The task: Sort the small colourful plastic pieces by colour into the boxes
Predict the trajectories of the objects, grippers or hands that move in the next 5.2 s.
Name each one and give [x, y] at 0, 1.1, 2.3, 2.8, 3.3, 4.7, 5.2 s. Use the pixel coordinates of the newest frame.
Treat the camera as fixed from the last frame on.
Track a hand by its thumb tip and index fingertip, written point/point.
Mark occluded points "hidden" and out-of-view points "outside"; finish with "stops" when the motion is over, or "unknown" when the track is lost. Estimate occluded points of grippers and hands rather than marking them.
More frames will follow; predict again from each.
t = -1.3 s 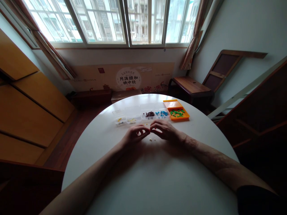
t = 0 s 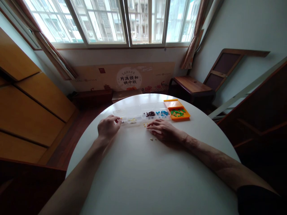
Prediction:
tiny plastic piece: [156, 140] [156, 140] hidden hidden [151, 130] [127, 121] hidden
left hand: [120, 120]/[120, 120] [150, 131]/[150, 131] [119, 117]/[119, 118] [121, 117]/[121, 118] [147, 131]/[148, 131] [126, 120]/[126, 121] [126, 120]/[126, 121]
right hand: [152, 132]/[146, 131] [153, 131]/[151, 131] [153, 139]/[151, 141] [152, 136]/[152, 137] [153, 130]/[153, 130] [155, 138]/[155, 137] [155, 136]/[154, 138]

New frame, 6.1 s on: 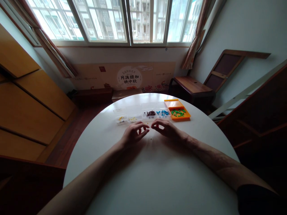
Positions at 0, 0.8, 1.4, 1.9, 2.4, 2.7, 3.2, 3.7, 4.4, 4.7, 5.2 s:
tiny plastic piece: [151, 139] [151, 139] hidden hidden hidden [151, 137] [151, 130] [150, 130] [133, 117] hidden hidden
left hand: [148, 131]/[150, 129] [148, 129]/[148, 130] [133, 118]/[133, 118] [137, 121]/[138, 122] [141, 127]/[142, 128] [142, 127]/[143, 129] [150, 131]/[151, 132] [150, 131]/[150, 131] [133, 117]/[133, 118] [133, 117]/[133, 119] [143, 125]/[143, 125]
right hand: [153, 128]/[152, 129] [153, 130]/[153, 130] [154, 139]/[153, 139] [154, 139]/[152, 139] [154, 138]/[152, 140] [153, 137]/[153, 138] [153, 129]/[152, 130] [152, 131]/[154, 130] [158, 124]/[157, 123] [157, 124]/[157, 122] [154, 125]/[155, 126]

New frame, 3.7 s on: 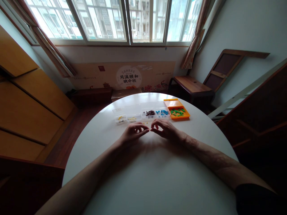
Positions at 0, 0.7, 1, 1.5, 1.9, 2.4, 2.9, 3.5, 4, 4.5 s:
tiny plastic piece: [149, 130] [132, 117] hidden hidden hidden hidden hidden hidden hidden hidden
left hand: [149, 130]/[149, 131] [132, 117]/[132, 118] [132, 117]/[132, 119] [142, 125]/[142, 125] [149, 130]/[148, 130] [148, 129]/[148, 130] [136, 118]/[135, 119] [132, 116]/[132, 118] [140, 125]/[141, 126] [146, 129]/[147, 127]
right hand: [152, 130]/[153, 130] [157, 124]/[157, 122] [157, 124]/[156, 122] [153, 124]/[154, 126] [152, 130]/[152, 130] [151, 130]/[152, 130] [155, 123]/[155, 124] [157, 122]/[156, 123] [156, 122]/[155, 122] [152, 128]/[151, 129]

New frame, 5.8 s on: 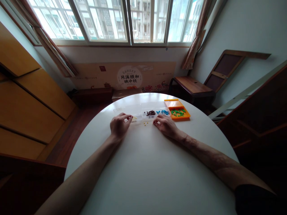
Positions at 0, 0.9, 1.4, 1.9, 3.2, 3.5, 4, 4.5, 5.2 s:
left hand: [131, 117]/[132, 118] [150, 129]/[150, 129] [150, 130]/[150, 130] [145, 126]/[145, 126] [138, 123]/[139, 121] [144, 129]/[146, 128] [144, 128]/[145, 127] [142, 127]/[142, 128] [124, 114]/[124, 115]
right hand: [155, 123]/[154, 125] [152, 128]/[152, 129] [151, 130]/[153, 129] [152, 128]/[150, 126] [152, 129]/[147, 122] [152, 129]/[147, 124] [152, 127]/[151, 127] [153, 126]/[152, 127] [154, 125]/[153, 126]

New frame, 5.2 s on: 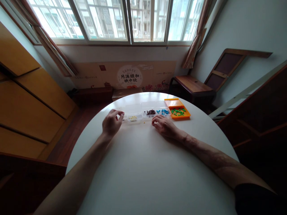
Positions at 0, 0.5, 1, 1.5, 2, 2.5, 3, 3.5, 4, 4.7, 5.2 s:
tiny yellow plastic piece: [144, 123] [144, 123] [144, 123] [144, 123] [144, 123] [144, 123] [144, 123] [144, 124] [129, 116] hidden hidden
left hand: [124, 114]/[124, 115] [151, 129]/[151, 129] [151, 129]/[150, 130] [144, 124]/[144, 124] [119, 115]/[119, 115] [119, 115]/[120, 115] [137, 123]/[139, 121] [142, 126]/[144, 126] [129, 116]/[127, 118] [124, 115]/[125, 114] [145, 134]/[148, 130]
right hand: [154, 124]/[153, 125] [153, 126]/[151, 127] [152, 129]/[152, 129] [151, 131]/[151, 129] [152, 129]/[151, 129] [153, 129]/[151, 128] stops

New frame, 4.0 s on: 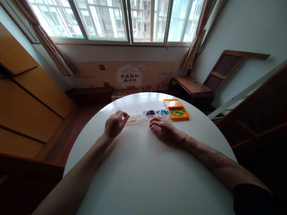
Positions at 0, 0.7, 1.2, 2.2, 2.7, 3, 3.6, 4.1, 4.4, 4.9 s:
orange plastic box with hinged lid: [177, 110] [177, 110] [177, 110] [177, 110] [177, 111] [179, 113] [184, 116] [175, 128] [160, 131] [155, 132]
left hand: [129, 117]/[127, 118] [124, 115]/[125, 114] [145, 134]/[147, 130] [145, 135]/[147, 130] [145, 135]/[146, 130] [145, 136]/[147, 131] [145, 136]/[147, 130] [146, 140]/[147, 127] [145, 146]/[145, 120] [145, 141]/[147, 124]
right hand: [153, 129]/[151, 129] [153, 128]/[151, 129] [154, 128]/[152, 128] [170, 110]/[169, 112] [180, 102]/[182, 102] unknown

